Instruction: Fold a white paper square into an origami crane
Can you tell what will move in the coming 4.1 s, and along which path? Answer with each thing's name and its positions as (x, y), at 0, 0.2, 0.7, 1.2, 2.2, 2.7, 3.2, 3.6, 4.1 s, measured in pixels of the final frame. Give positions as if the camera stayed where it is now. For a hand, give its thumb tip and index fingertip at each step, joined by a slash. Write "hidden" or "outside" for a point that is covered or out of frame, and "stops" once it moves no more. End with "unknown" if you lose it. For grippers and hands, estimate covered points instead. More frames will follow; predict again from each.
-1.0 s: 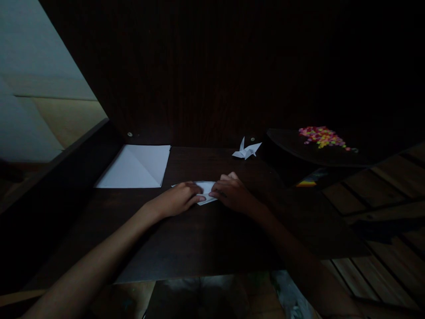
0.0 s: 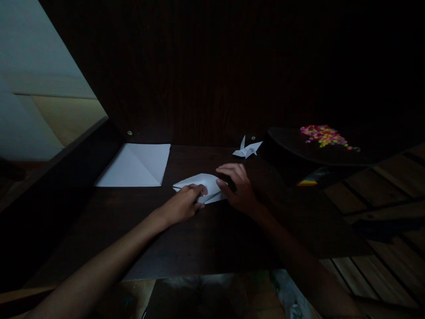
left hand: (202, 205)/(207, 196) (198, 206)/(208, 196) (203, 200)/(204, 196) (204, 197)/(208, 195) (204, 201)/(206, 199) (210, 202)/(215, 196) (211, 200)/(216, 197) stops
right hand: (219, 181)/(214, 172) (218, 182)/(215, 173) (214, 195)/(216, 193) (218, 196)/(222, 198) (216, 199)/(221, 199) (217, 198)/(222, 197) (217, 198)/(222, 196) stops

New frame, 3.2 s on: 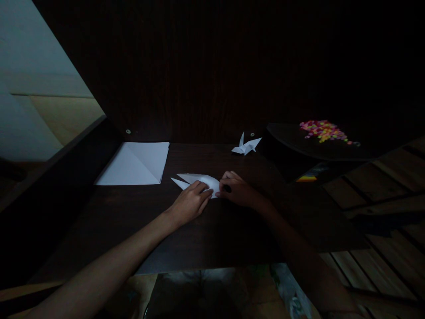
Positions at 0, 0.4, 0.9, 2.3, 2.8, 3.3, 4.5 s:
left hand: (211, 197)/(215, 194) (212, 197)/(215, 193) (211, 195)/(216, 191) (212, 194)/(215, 191) (208, 195)/(215, 193) (208, 194)/(214, 191) (209, 195)/(217, 185)
right hand: (216, 195)/(221, 193) (221, 196)/(223, 195) (220, 195)/(223, 193) (228, 196)/(224, 195) (224, 193)/(225, 189) (220, 188)/(221, 188) (223, 196)/(215, 191)

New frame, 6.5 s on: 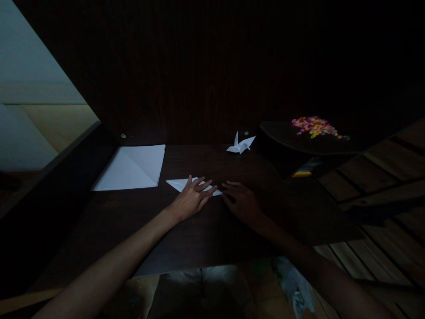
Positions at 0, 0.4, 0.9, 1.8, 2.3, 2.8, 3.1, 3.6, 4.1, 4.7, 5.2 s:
left hand: (209, 197)/(217, 188) (207, 196)/(219, 190) (214, 197)/(219, 191) (213, 195)/(218, 191) (205, 190)/(204, 176) (193, 186)/(191, 174) (185, 183)/(182, 171) (188, 184)/(185, 185) (194, 194)/(195, 188) (201, 208)/(199, 177) (201, 196)/(199, 178)
right hand: (224, 195)/(219, 193) (225, 199)/(220, 196) (219, 196)/(215, 191) (219, 203)/(215, 197) (218, 200)/(212, 198) (218, 201)/(213, 200) (218, 200)/(215, 200) (218, 186)/(221, 189) (205, 187)/(204, 181) (202, 205)/(202, 177) (207, 186)/(201, 175)

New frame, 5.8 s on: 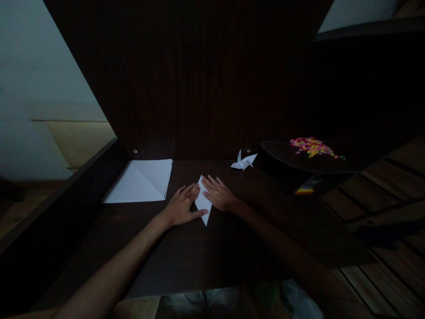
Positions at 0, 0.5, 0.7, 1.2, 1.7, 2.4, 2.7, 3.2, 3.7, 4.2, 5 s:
partly folded white origami paper: (204, 199) (203, 200) (204, 200) (205, 197) (206, 200) (205, 194) (205, 192) (205, 194) (205, 194) (207, 200) (211, 215)
left hand: (206, 213)/(202, 188) (206, 213)/(205, 189) (204, 207)/(204, 190) (204, 203)/(199, 186) (200, 198)/(199, 198) (198, 192)/(197, 193) (199, 190)/(197, 190) (205, 192)/(204, 194) (204, 189)/(204, 193) (210, 199)/(210, 199) (215, 215)/(214, 212)
right hand: (204, 194)/(200, 181) (201, 191)/(198, 179) (201, 191)/(197, 180) (209, 197)/(209, 187) (212, 197)/(212, 195) (210, 191)/(212, 189) (209, 189)/(212, 183) (210, 190)/(211, 187) (210, 191)/(210, 185) (209, 190)/(211, 190) (218, 180)/(213, 186)

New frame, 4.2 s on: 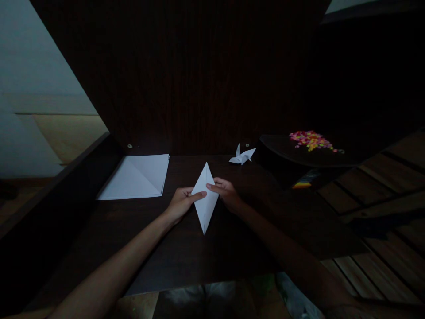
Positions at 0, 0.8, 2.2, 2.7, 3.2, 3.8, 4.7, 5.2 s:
partly folded white origami paper: (205, 196) (209, 210) (206, 183) (203, 183) (204, 191) stops
left hand: (208, 194)/(208, 194) (213, 210)/(212, 208) (204, 201)/(203, 190) (190, 187)/(189, 181) (186, 187)/(187, 187) (189, 194)/(201, 193) (202, 202)/(206, 195) (203, 197)/(204, 195)
right hand: (207, 185)/(209, 186) (216, 175)/(211, 181) (214, 176)/(216, 182) (220, 177)/(223, 181) (222, 191)/(230, 195) (214, 192)/(205, 190) (207, 203)/(204, 196) (208, 195)/(208, 198)

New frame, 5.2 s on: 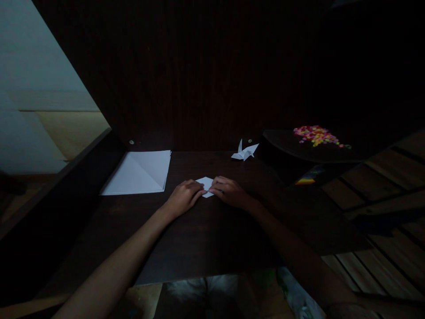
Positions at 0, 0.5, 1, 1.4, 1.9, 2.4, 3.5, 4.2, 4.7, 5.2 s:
left hand: (205, 192)/(206, 191) (203, 188)/(201, 191) (202, 193)/(202, 194) (201, 190)/(200, 193) (201, 188)/(199, 191) (201, 187)/(198, 190) (195, 189)/(199, 188) (204, 196)/(208, 194) (203, 189)/(205, 183) (202, 188)/(205, 183)
right hand: (210, 191)/(210, 193) (210, 188)/(214, 192) (208, 194)/(207, 193) (208, 190)/(212, 191) (209, 189)/(214, 191) (209, 188)/(215, 191) (213, 191)/(217, 189) (209, 187)/(214, 184) (209, 181)/(205, 178) (208, 183)/(204, 179)

